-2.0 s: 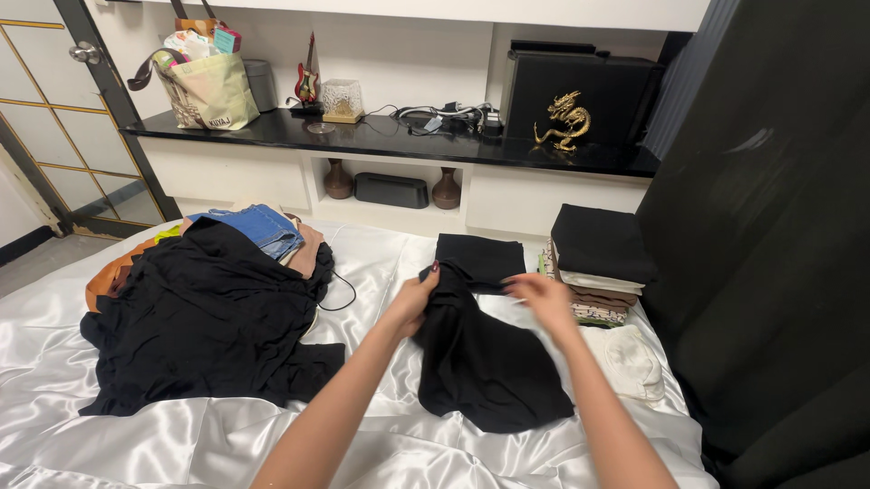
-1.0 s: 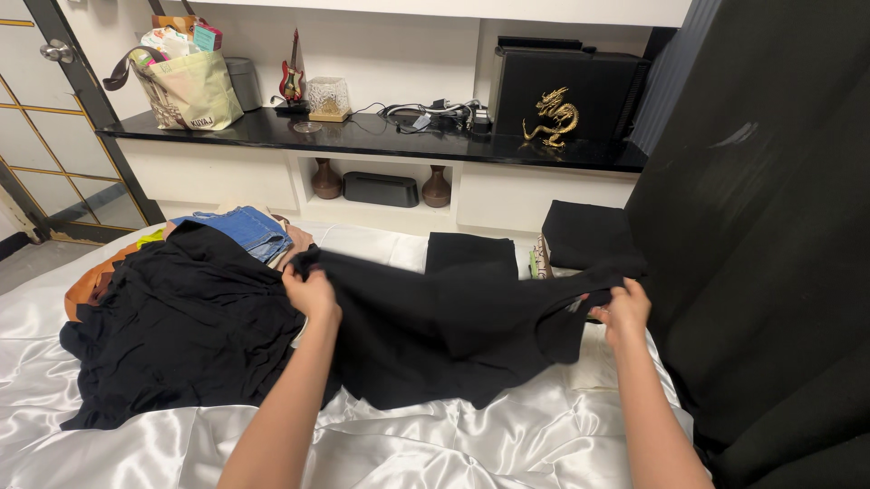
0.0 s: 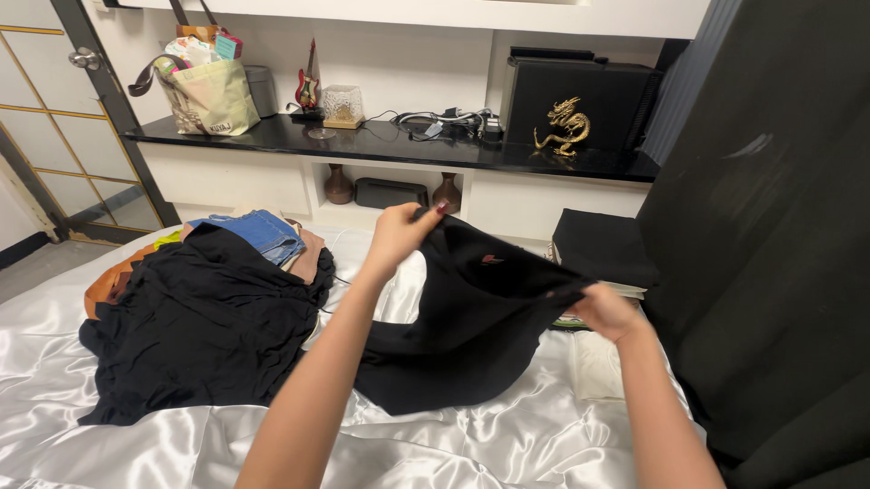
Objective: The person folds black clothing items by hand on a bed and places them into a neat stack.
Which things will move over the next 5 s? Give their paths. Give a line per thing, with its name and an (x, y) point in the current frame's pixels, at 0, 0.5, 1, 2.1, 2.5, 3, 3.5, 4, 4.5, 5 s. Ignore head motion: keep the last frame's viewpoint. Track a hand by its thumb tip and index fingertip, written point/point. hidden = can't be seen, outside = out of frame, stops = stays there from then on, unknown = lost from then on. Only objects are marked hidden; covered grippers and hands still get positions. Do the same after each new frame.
black sleeveless top: (465, 323) (495, 337) (495, 173) (491, 293) (508, 247) (476, 374) (468, 361) (467, 367) (485, 366) (476, 368)
left hand: (444, 209)/(424, 228) (436, 206)/(440, 212) (417, 109)/(421, 98) (418, 299)/(417, 296) (401, 151)/(398, 143) (428, 266)/(427, 258) (396, 384)/(384, 385) (390, 395)/(388, 399) (347, 338)/(352, 335) (343, 335)/(357, 330)
right hand: (570, 284)/(552, 289) (584, 239)/(573, 211) (642, 124)/(640, 100) (573, 296)/(574, 288) (635, 193)/(625, 198) (523, 285)/(525, 286) (533, 382)/(551, 373) (541, 387)/(545, 393) (622, 341)/(612, 355) (575, 352)/(569, 356)

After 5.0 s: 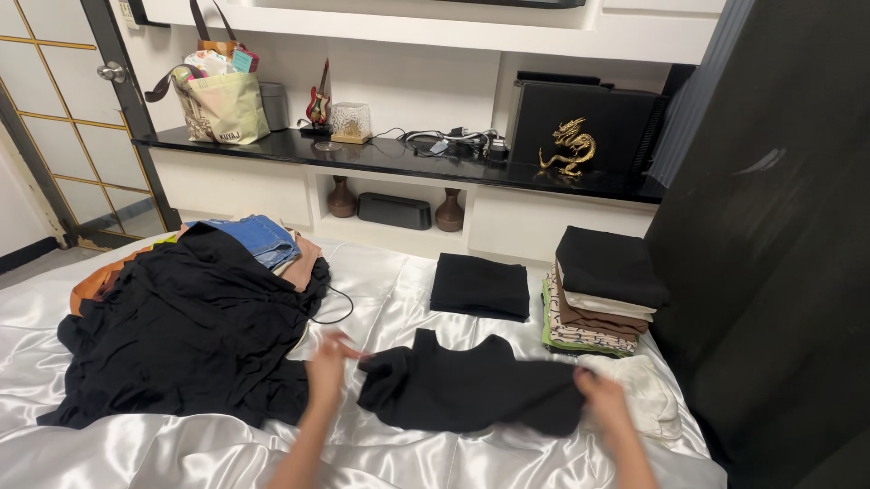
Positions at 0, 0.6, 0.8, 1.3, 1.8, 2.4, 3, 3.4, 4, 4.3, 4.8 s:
black sleeveless top: (473, 387) (511, 401) (511, 392) (473, 372) (469, 389) (463, 397) (458, 383) (448, 356) (449, 369) (459, 211) (444, 266)
left hand: (334, 342)/(349, 339) (440, 412)/(427, 397) (415, 360)/(415, 356) (358, 291)/(363, 293) (390, 415)/(385, 375) (364, 338)/(361, 337) (340, 301)/(357, 288) (297, 277)/(305, 257) (343, 288)/(357, 284) (324, 140)/(317, 110) (280, 261)/(302, 260)
right hand: (580, 375)/(574, 380) (561, 406)/(575, 411) (580, 371)/(584, 390) (620, 360)/(600, 353) (549, 431)/(553, 365) (573, 389)/(569, 393) (577, 414)/(582, 397) (640, 362)/(639, 357) (567, 306)/(553, 324) (650, 145)/(633, 135) (622, 281)/(612, 260)

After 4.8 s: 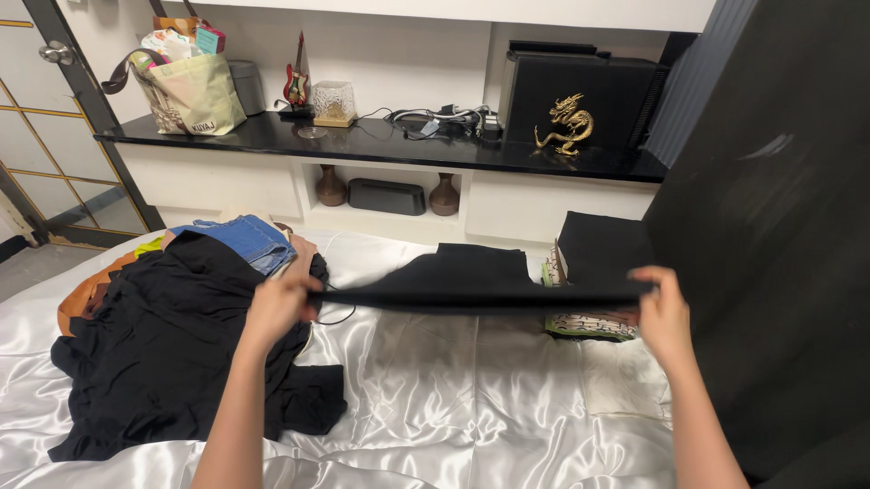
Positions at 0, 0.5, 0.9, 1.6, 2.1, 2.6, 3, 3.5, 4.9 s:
black sleeveless top: (469, 288) (470, 371) (461, 347) (461, 395) (455, 342) (462, 319) (468, 314) (507, 383) (500, 285)
left hand: (296, 294)/(318, 288) (321, 400)/(306, 405) (344, 332)/(364, 335) (362, 386)/(360, 384) (367, 343)/(363, 357) (337, 312)/(338, 327) (324, 223)/(332, 240) (336, 260)/(334, 230) (343, 214)/(346, 221)
right hand: (652, 294)/(641, 272) (627, 405)/(617, 401) (564, 335)/(560, 334) (561, 407)/(588, 414) (548, 335)/(548, 343) (591, 325)/(591, 331) (640, 254)/(625, 261) (602, 288)/(600, 268) (669, 238)/(655, 242)

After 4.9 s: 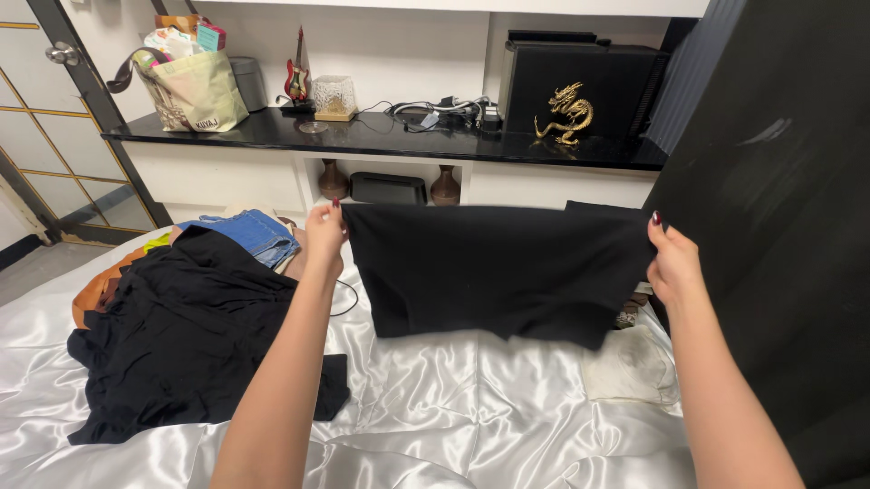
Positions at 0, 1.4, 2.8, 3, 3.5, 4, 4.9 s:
black sleeveless top: (492, 272) (479, 345) (472, 372) (471, 355) (491, 287) (483, 354) (485, 290)
left hand: (337, 205)/(339, 212) (362, 299)/(361, 285) (358, 378)/(352, 368) (344, 323)/(338, 310) (346, 218)/(337, 204) (360, 313)/(347, 300) (334, 220)/(335, 219)
right hand: (657, 221)/(644, 226) (600, 317)/(602, 306) (563, 397)/(567, 387) (612, 332)/(607, 318) (649, 235)/(661, 222) (607, 331)/(616, 326) (658, 238)/(657, 233)

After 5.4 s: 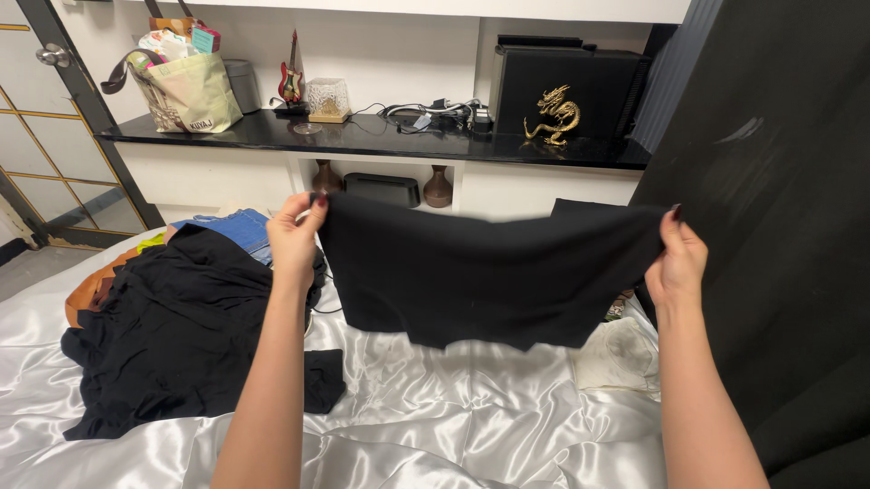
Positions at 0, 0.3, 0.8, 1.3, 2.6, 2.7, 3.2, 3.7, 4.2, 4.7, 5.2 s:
black sleeveless top: (483, 278) (464, 319) (470, 290) (438, 311) stops
left hand: (324, 200)/(325, 198) (336, 244)/(328, 249) (300, 233)/(303, 238) (357, 252)/(341, 243) (402, 346)/(396, 347) (406, 352)/(399, 352) (402, 362)/(396, 363) (402, 362)/(397, 360) (402, 349)/(394, 352) (389, 295)/(385, 273) (357, 343)/(338, 339)
right hand: (676, 216)/(663, 216) (608, 249)/(620, 251) (641, 234)/(639, 251) (532, 248)/(535, 230) (478, 343)/(483, 347) (478, 339)/(480, 342) (476, 336)/(481, 341) (490, 323)/(503, 320) (503, 292)/(516, 283) (495, 328)/(501, 308) (504, 340)/(520, 321)

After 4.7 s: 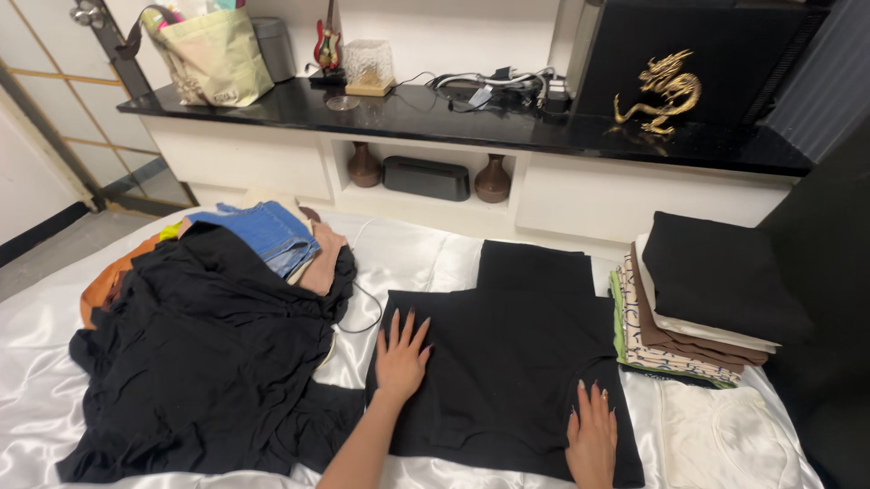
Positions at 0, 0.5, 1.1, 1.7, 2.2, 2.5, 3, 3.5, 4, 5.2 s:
black sleeveless top: (500, 380) (496, 390) (502, 426) (494, 394) (501, 415) (517, 466) outside outside outside (574, 373)
left hand: (428, 349)/(426, 319) (382, 408)/(358, 399) (363, 434)/(347, 414) (398, 332)/(365, 330) (408, 342)/(398, 336) (503, 414)/(496, 391) (524, 453)/(524, 415) (531, 401)/(515, 363) (551, 449)/(513, 405) (484, 277)/(471, 265)
right hand: (575, 413)/(585, 384) (590, 442)/(617, 417) outside/(660, 475) (600, 345)/(618, 351) (602, 363)/(611, 368) (539, 399)/(540, 391) (540, 462)/(536, 430) (560, 382)/(577, 399) (657, 374)/(651, 331) (726, 293)/(720, 290)

